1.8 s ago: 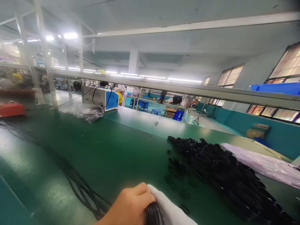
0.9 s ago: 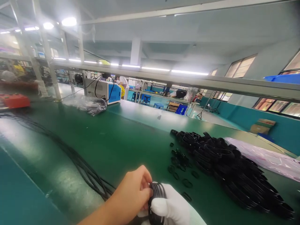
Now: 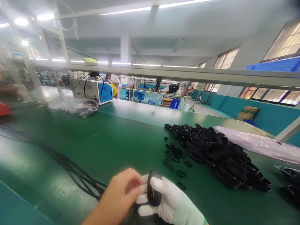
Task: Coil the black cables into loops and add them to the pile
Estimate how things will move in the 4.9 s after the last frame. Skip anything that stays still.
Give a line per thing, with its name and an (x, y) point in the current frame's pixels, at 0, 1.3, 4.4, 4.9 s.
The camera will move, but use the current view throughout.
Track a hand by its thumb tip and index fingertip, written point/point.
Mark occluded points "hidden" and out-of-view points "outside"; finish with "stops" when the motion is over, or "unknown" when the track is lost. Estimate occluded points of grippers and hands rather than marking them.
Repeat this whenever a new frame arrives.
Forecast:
coiled black cable: (154, 189) (154, 191) (159, 180) (160, 181)
left hand: (142, 191)/(143, 191) (140, 184)/(143, 185) (159, 197)/(164, 174) (150, 184)/(150, 189)
right hand: (151, 180)/(142, 184) (149, 186)/(140, 186) (153, 189)/(152, 166) (153, 195)/(152, 181)

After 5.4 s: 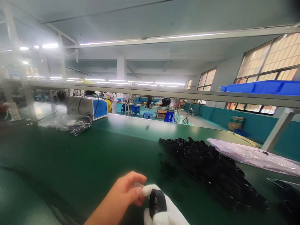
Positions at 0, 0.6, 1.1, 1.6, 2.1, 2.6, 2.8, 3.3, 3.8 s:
coiled black cable: (157, 204) (147, 211) (146, 213) (142, 208) (141, 203) (141, 208) (139, 208) (139, 206) (140, 209)
left hand: (143, 188)/(146, 180) (140, 197)/(147, 196) (136, 197)/(145, 195) (136, 194)/(144, 186) (142, 206)/(138, 205) (134, 200)/(136, 201) (130, 200)/(140, 197) (131, 195)/(140, 193) (134, 209)/(141, 190)
right hand: (150, 214)/(143, 193) (153, 196)/(141, 203) (148, 199)/(136, 200) (148, 189)/(133, 200) (141, 216)/(137, 201) (143, 218)/(135, 204) (141, 223)/(132, 204) (141, 218)/(131, 201) (146, 203)/(131, 202)

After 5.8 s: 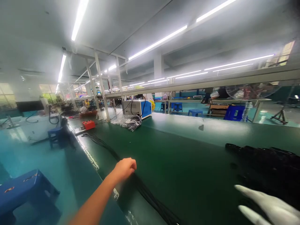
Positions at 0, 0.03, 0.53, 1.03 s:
long black cable: (135, 172) (136, 173) (143, 165) outside
left hand: (134, 170)/(135, 170) (136, 171)/(136, 171) (141, 163)/(142, 163) outside

